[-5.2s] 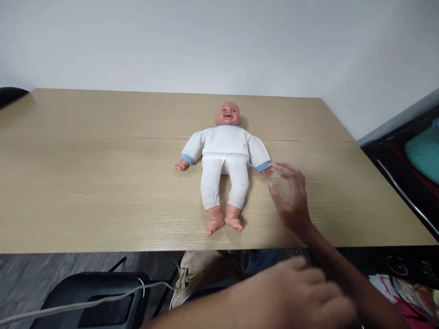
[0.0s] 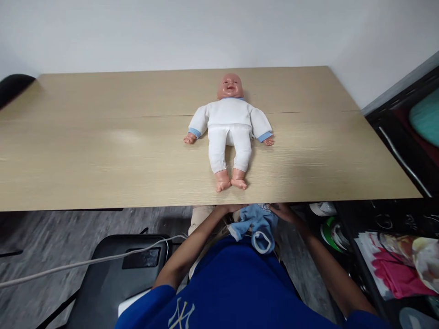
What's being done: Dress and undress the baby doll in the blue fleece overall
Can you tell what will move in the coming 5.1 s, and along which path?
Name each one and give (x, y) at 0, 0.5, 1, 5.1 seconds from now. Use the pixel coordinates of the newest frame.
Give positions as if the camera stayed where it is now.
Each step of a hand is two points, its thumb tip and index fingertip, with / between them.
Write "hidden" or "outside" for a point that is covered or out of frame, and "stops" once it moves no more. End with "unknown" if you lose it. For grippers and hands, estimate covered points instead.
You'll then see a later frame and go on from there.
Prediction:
blue fleece overall: (254, 225) (253, 235) (254, 209) (240, 149)
right hand: (266, 206)/(265, 205) (260, 235)/(263, 231) (258, 197)/(272, 184) (240, 146)/(226, 143)

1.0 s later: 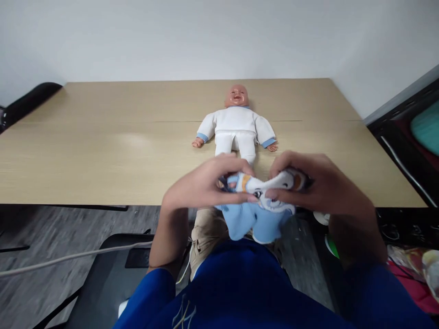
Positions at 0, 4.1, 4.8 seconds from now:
blue fleece overall: (258, 207) (246, 152) (241, 170)
left hand: (260, 203)/(251, 187) (225, 143)/(223, 144) (238, 176)/(229, 168)
right hand: (262, 195)/(275, 184) (246, 149)/(233, 147) (241, 168)/(243, 159)

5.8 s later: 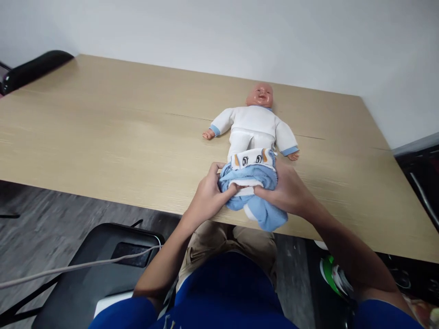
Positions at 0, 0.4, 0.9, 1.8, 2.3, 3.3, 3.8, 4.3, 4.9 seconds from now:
blue fleece overall: (251, 185) (243, 189) (244, 187) (254, 172) (260, 176) (267, 175) (270, 174) (270, 172) (272, 170)
left hand: (238, 184)/(229, 172) (230, 186)/(224, 186) (228, 184)/(227, 179) (237, 171)/(234, 164) (266, 164)/(251, 159) (276, 168)/(273, 163) (272, 180)/(264, 173) (273, 175)/(270, 173) (273, 173)/(269, 171)
right hand: (250, 185)/(253, 171) (241, 189)/(241, 177) (244, 187)/(245, 171) (260, 180)/(255, 157) (272, 163)/(267, 155) (282, 166)/(265, 160) (287, 168)/(273, 167) (284, 176)/(279, 176) (290, 173)/(274, 166)

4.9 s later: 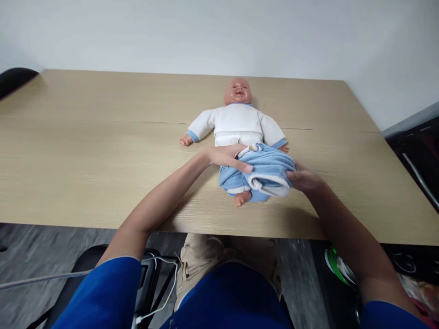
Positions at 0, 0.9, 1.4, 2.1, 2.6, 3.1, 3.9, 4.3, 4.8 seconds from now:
blue fleece overall: (258, 171) (255, 169) (255, 170) (258, 172) (256, 190) (256, 192) (254, 188) (253, 187) (253, 176)
left hand: (257, 177)/(255, 172) (253, 174)/(262, 164) (247, 168)/(258, 162) (265, 168)/(263, 167) (251, 189)/(257, 173) (247, 191)/(259, 172) (248, 188)/(256, 162) (246, 190)/(256, 162) (242, 187)/(249, 163)
right hand: (276, 173)/(261, 166) (271, 160)/(267, 160) (276, 167)/(252, 160) (267, 165)/(265, 160) (264, 198)/(263, 194) (265, 198)/(265, 189) (258, 193)/(259, 186) (249, 193)/(260, 179) (259, 184)/(266, 170)

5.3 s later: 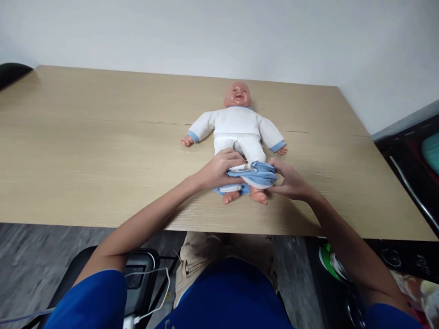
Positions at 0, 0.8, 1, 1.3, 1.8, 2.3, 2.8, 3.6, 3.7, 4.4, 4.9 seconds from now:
blue fleece overall: (251, 175) (244, 168) (243, 169) (241, 170) (240, 164) (237, 160) (236, 163) (237, 156) (237, 158) (233, 166) (234, 163)
baby doll: (237, 136) (237, 136) (237, 136) (237, 136) (237, 136) (237, 136) (237, 136) (236, 145) (236, 147) (233, 153) (236, 152)
left hand: (249, 182)/(244, 174) (225, 154)/(218, 156) (226, 161)/(220, 159) (221, 153)/(219, 155) (221, 136)/(216, 140) (218, 135)/(214, 142) (212, 152)/(210, 147) (213, 131)/(213, 137) (212, 130)/(213, 136) (213, 131)/(209, 138) (213, 135)/(208, 140)
right hand: (257, 188)/(264, 176) (260, 150)/(261, 156) (261, 150)/(260, 158) (259, 152)/(258, 157) (265, 139)/(267, 143) (258, 136)/(255, 141) (257, 161)/(256, 151) (259, 141)/(260, 147) (259, 141)/(260, 147) (258, 142)/(260, 144) (253, 140)/(256, 142)

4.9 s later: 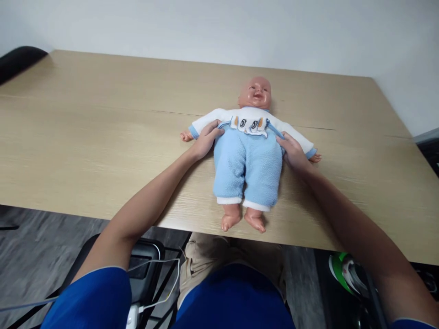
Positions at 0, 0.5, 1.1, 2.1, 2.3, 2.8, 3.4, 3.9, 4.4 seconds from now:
left hand: (228, 128)/(221, 133) (226, 132)/(219, 137) (230, 125)/(227, 132) (227, 123)/(223, 132) (225, 122)/(223, 129) (221, 122)/(221, 125) (221, 122)/(222, 127) (222, 130)/(222, 128) (211, 119)/(209, 126)
right hand: (272, 136)/(274, 139) (272, 144)/(271, 146) (277, 140)/(274, 134) (282, 137)/(287, 142) (277, 122)/(283, 132) (249, 104)/(250, 100) (210, 128)/(206, 119) (228, 113)/(222, 106) (223, 123)/(231, 122)

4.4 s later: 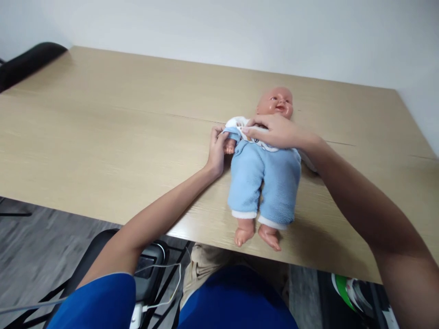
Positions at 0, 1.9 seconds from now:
left hand: (228, 128)/(223, 134) (251, 119)/(247, 125)
right hand: (240, 133)/(248, 132) (264, 114)/(272, 120)

